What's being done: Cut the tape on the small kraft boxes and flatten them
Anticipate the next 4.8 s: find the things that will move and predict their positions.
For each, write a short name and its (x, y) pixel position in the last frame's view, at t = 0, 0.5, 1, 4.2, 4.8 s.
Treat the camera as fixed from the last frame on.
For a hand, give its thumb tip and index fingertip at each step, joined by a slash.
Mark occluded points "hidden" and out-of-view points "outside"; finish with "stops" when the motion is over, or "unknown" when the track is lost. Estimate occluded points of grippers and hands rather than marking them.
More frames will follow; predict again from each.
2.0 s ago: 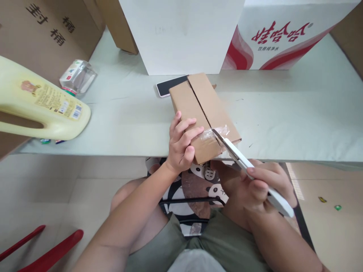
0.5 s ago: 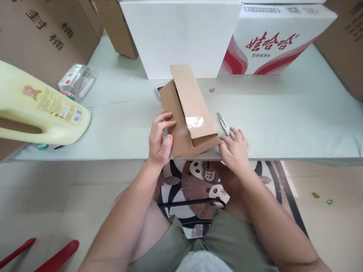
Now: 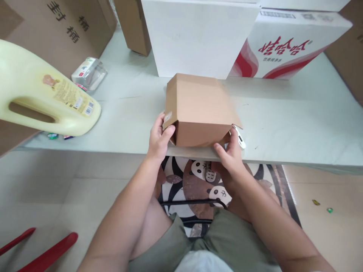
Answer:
small kraft box: (200, 110) (207, 110) (212, 111) outside (321, 56)
left hand: (173, 125)/(171, 113) (180, 130)/(176, 121) (182, 127)/(177, 120) (156, 95)/(163, 112) (159, 103)/(154, 103)
right hand: (214, 143)/(224, 126) (217, 138)/(223, 131) (223, 135)/(241, 126) outside (253, 120)/(255, 117)

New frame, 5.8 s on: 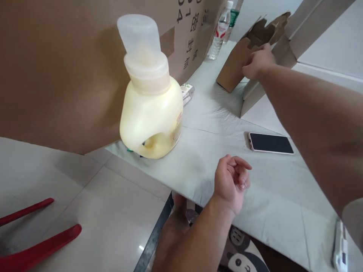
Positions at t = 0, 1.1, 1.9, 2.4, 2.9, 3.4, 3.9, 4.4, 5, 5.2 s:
small kraft box: hidden outside outside outside outside outside outside outside (356, 203) (359, 194)
left hand: (233, 152)/(245, 170) (341, 197)/(318, 170) outside/(337, 214) (342, 202)/(306, 175) (346, 212)/(339, 186) (347, 215)/(335, 175) (337, 209)/(341, 192) (340, 212)/(344, 201) (293, 174)/(303, 169) (279, 167)/(287, 159)

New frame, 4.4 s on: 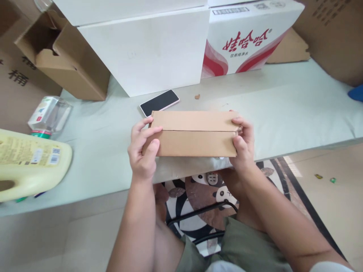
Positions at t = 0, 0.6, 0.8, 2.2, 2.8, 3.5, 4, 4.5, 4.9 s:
small kraft box: (194, 134) (178, 124) (173, 118) (198, 129) (189, 132) (188, 129) (191, 129) stops
white utility knife: (218, 153) (218, 153) (218, 153) (218, 153) (218, 153) (222, 138) (226, 135) (240, 172) (233, 169)
left hand: (157, 141)/(161, 130) (134, 133)/(140, 124) (124, 134)/(129, 123) (171, 132)/(172, 132) (162, 146)/(174, 134) (165, 149)/(173, 132) (168, 150)/(179, 131) (171, 150)/(182, 131) (170, 151)/(182, 131)
right hand: (233, 137)/(231, 122) (232, 139)/(225, 120) (220, 146)/(213, 125) (218, 164)/(211, 145) (212, 166)/(196, 151) (218, 146)/(219, 134) (232, 144)/(222, 132) (234, 172)/(225, 162) (224, 170)/(218, 160)

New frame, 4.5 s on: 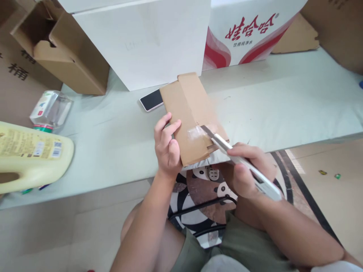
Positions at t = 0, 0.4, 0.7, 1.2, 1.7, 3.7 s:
small kraft box: (192, 119) (191, 119) (190, 120) (181, 119) (171, 114) (178, 119)
white utility knife: (241, 162) (235, 158) (260, 176) (228, 125) (233, 117) (233, 117)
left hand: (170, 142)/(182, 122) (169, 142)/(182, 122) (167, 142)/(177, 122) (158, 140)/(164, 123) (131, 134)/(144, 118) unknown
right hand: (235, 162)/(225, 153) (225, 160)/(218, 151) (246, 177)/(229, 170) (217, 137)/(224, 117) (206, 144)/(204, 134) (232, 130)/(223, 138)

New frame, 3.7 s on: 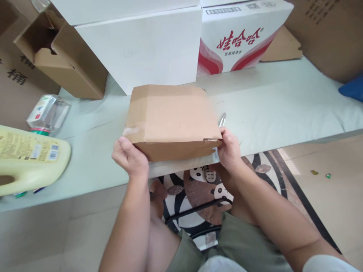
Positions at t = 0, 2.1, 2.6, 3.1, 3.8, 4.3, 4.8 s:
small kraft box: (173, 122) (179, 164) (177, 159) (186, 153) (189, 112) (354, 90) (277, 46)
right hand: (223, 132)/(216, 139) (220, 134)/(221, 129) (226, 127)/(216, 126) (216, 130)/(215, 131) (223, 131)/(224, 137) (356, 125)/outside (270, 106)/(274, 98)

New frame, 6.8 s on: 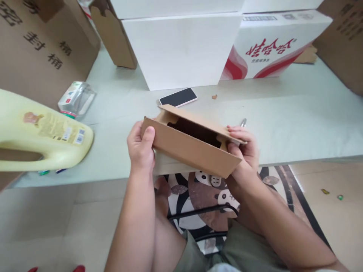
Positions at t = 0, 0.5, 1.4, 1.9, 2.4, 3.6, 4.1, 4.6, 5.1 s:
small kraft box: (192, 140) (200, 139) (215, 105) (201, 103) (212, 120) (192, 142) (208, 143) (213, 149) (208, 145)
white utility knife: (243, 124) (243, 124) (243, 124) (243, 124) (243, 124) (241, 135) (228, 124) (237, 137) (215, 145)
left hand: (150, 123)/(151, 125) (163, 120)/(169, 118) unknown
right hand: (228, 144)/(231, 136) (245, 148)/(229, 145) (227, 144)/(214, 124) (233, 154)/(233, 125) (242, 153)/(235, 139) (237, 135)/(236, 135) (238, 137)/(232, 134) (248, 152)/(251, 148) (224, 162)/(214, 163)

